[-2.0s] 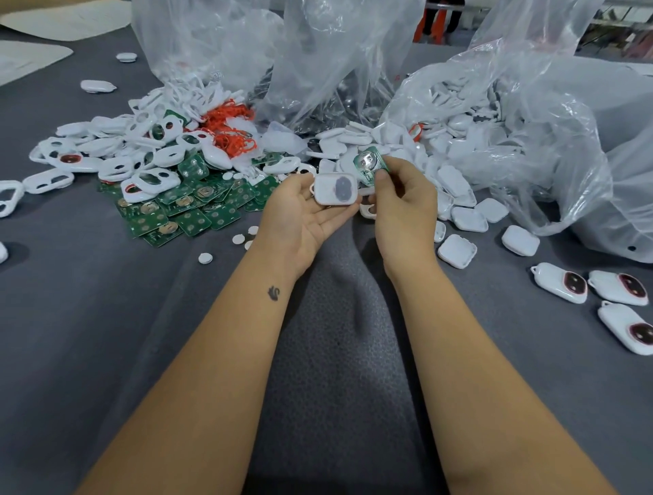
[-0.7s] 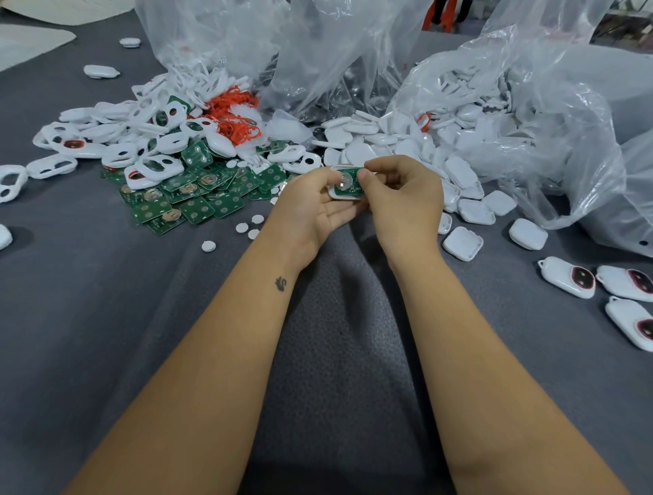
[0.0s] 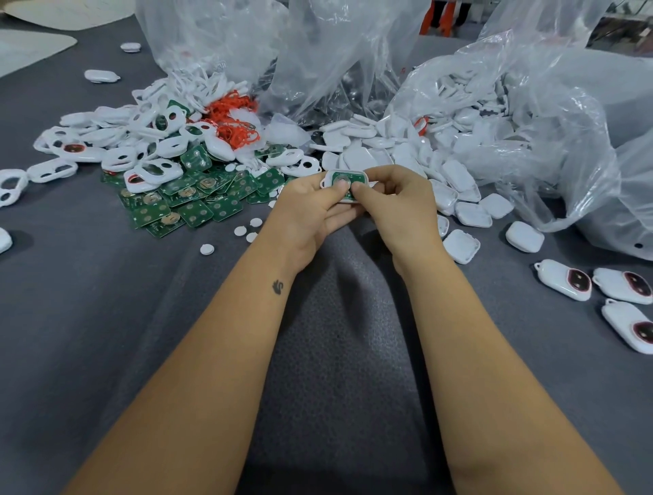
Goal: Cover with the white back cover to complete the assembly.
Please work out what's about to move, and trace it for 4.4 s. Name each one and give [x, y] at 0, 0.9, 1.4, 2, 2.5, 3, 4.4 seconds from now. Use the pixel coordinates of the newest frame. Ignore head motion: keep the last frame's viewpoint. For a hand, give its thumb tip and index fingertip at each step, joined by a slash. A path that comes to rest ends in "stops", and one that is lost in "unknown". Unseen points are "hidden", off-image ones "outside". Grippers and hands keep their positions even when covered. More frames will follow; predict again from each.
white front casing with black button and red rim: [346, 185] [339, 183] [330, 179] [330, 180] [335, 180] [339, 180] [340, 186]
green circuit board: [348, 183] [341, 182] [331, 177] [331, 179] [336, 178] [342, 179] [343, 184]
white back cover: [441, 225] [422, 212] [412, 206] [397, 180] [369, 165] [373, 162] [369, 166]
left hand: [349, 183]/[362, 178] [341, 180]/[348, 177] [330, 178]/[337, 175] [331, 180]/[339, 178] [336, 178]/[343, 170] [338, 178]/[348, 169] [339, 181]/[349, 179]
right hand: [353, 186]/[357, 178] [411, 175]/[397, 180] [416, 213]/[400, 196] [406, 176]/[400, 165] [376, 179]/[375, 158] [380, 175]/[369, 160] [368, 177]/[378, 156]

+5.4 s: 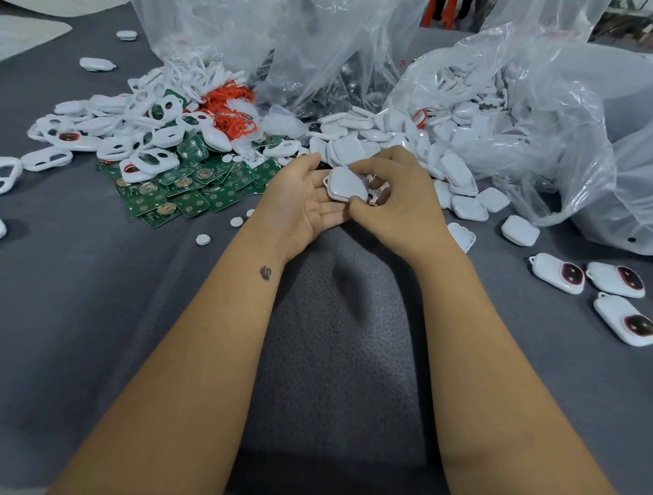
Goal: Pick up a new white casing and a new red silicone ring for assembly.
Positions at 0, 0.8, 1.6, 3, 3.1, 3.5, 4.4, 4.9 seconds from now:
white front casing with black button and red rim: [344, 188] [341, 181] [351, 182] [346, 170] [347, 171] [348, 172] [349, 161] [355, 171]
white back cover: [347, 184] [342, 176] [352, 177] [347, 166] [348, 167] [349, 169] [349, 157] [356, 168]
left hand: [324, 160]/[356, 176] [340, 173]/[353, 166] [349, 169]/[362, 165] [341, 164]/[351, 155] [343, 164]/[352, 155] [342, 160]/[347, 158] [342, 165]/[347, 142] [341, 157]/[351, 148]
right hand: [354, 198]/[347, 169] [349, 181]/[347, 153] [371, 157]/[365, 180] [360, 160]/[348, 159] [364, 158]/[347, 159] [366, 154]/[348, 159] [357, 164]/[351, 153] [358, 167]/[352, 151]

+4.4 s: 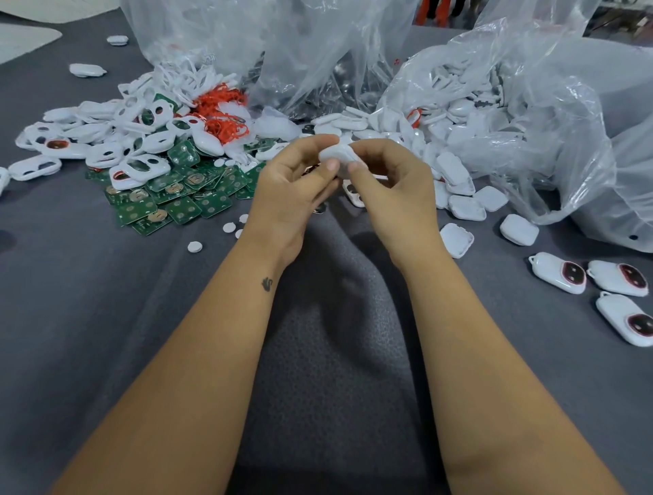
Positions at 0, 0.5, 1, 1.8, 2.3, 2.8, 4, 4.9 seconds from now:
white front casing with black button and red rim: [342, 163] [348, 173] [345, 179] [350, 166] [350, 189] [313, 194] [356, 160] [352, 164]
white back cover: [342, 159] [349, 170] [344, 176] [350, 165] [346, 189] [310, 194] [356, 157] hidden
left hand: [335, 167]/[339, 144] [334, 160]/[344, 150] [332, 163]/[341, 154] [341, 171]/[342, 143] [332, 161]/[347, 159] [290, 147]/[337, 182] [339, 160]/[356, 141] [343, 181]/[346, 164]
right hand: [350, 167]/[344, 155] [352, 170]/[345, 153] [350, 172]/[344, 153] [355, 160]/[351, 147] [347, 151]/[329, 182] [298, 185]/[318, 220] [338, 162]/[347, 165] [362, 174]/[350, 156]

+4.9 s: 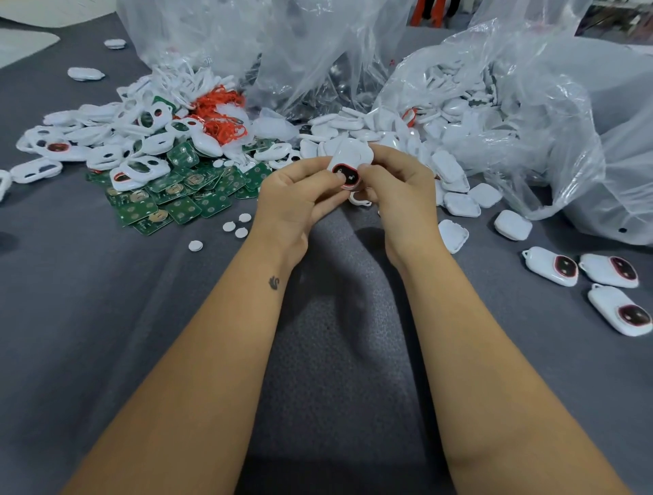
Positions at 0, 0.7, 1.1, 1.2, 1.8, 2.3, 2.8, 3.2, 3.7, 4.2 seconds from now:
white front casing with black button and red rim: [349, 163] [481, 192] [545, 224] [561, 232] stops
white casing with two holes: [145, 168] [145, 168] [145, 168] [145, 168] [154, 153] [161, 140] [246, 130] [190, 143] [201, 137] [295, 150]
left hand: [340, 179]/[343, 163] [353, 188]/[373, 189] [351, 196]/[374, 195] [345, 192]/[368, 186] [179, 182]/[178, 141] [171, 139]/[133, 84] [248, 129]/[264, 127] [175, 142]/[210, 131] [194, 135]/[223, 125] [300, 155]/[307, 150]
right hand: [359, 173]/[347, 155] [498, 178]/[497, 175] [522, 208]/[554, 186] [418, 189]/[434, 163] [278, 176]/[274, 168] [295, 171]/[283, 158] [251, 147]/[239, 142] [238, 132]/[238, 120] [246, 113]/[242, 109] [342, 148]/[334, 158]

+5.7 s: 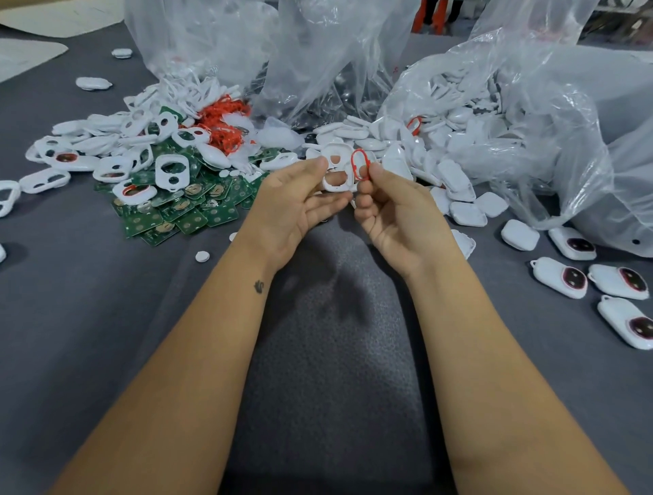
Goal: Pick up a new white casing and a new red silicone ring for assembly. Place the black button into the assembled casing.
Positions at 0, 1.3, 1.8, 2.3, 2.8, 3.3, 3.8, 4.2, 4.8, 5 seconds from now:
white casing with two holes: [337, 168] [322, 164] [325, 166] [330, 159] [339, 162] [337, 161] [340, 159] [339, 158] [339, 161] [339, 168]
left hand: [324, 161]/[341, 163] [328, 168]/[336, 173] [328, 173]/[340, 173] [327, 172]/[341, 164] [336, 180]/[349, 175] [335, 177]/[349, 174] [339, 177]/[353, 170] [336, 176]/[351, 175] [336, 180]/[350, 176] [338, 182]/[352, 180]
right hand: [365, 168]/[358, 173] [365, 170]/[361, 146] [347, 190]/[355, 153] [342, 181]/[353, 156] [345, 183]/[351, 163] [345, 182]/[350, 159] [346, 178]/[353, 159] [343, 176]/[350, 157] [339, 180]/[350, 163] [339, 185]/[349, 169]

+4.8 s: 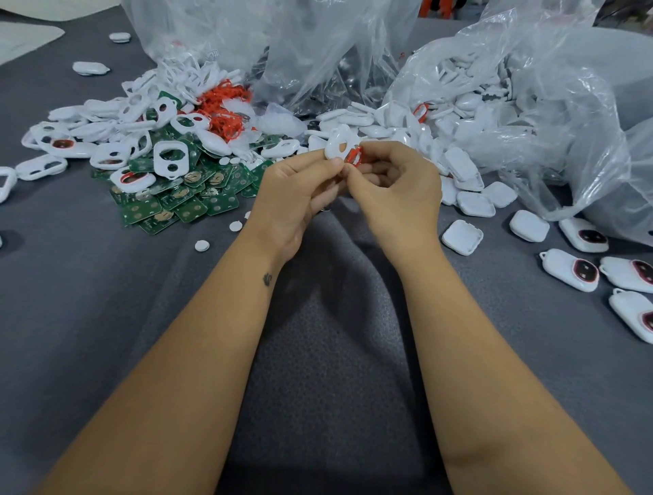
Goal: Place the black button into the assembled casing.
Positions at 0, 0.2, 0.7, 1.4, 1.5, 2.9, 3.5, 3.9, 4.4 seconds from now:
white casing with two holes: [343, 147] [343, 154] [328, 154] [331, 154] [332, 154] [338, 165] [336, 167] [338, 172] [337, 172]
red silicone ring: [353, 155] [353, 161] [344, 163] [341, 158] [342, 160] [349, 169] [341, 170] stops
left hand: [339, 167]/[354, 163] [342, 170]/[356, 167] [340, 172]/[344, 172] [329, 161]/[343, 153] [332, 161]/[344, 152] [342, 179]/[353, 160] [349, 181]/[356, 175] [344, 178]/[354, 170] [326, 165]/[346, 168]
right hand: [343, 167]/[354, 150] [343, 173]/[353, 156] [341, 179]/[343, 169] [356, 160]/[355, 145] [359, 157]/[351, 153] [355, 176]/[359, 176] [351, 167]/[344, 183] [353, 161]/[343, 187] [356, 169]/[346, 159]

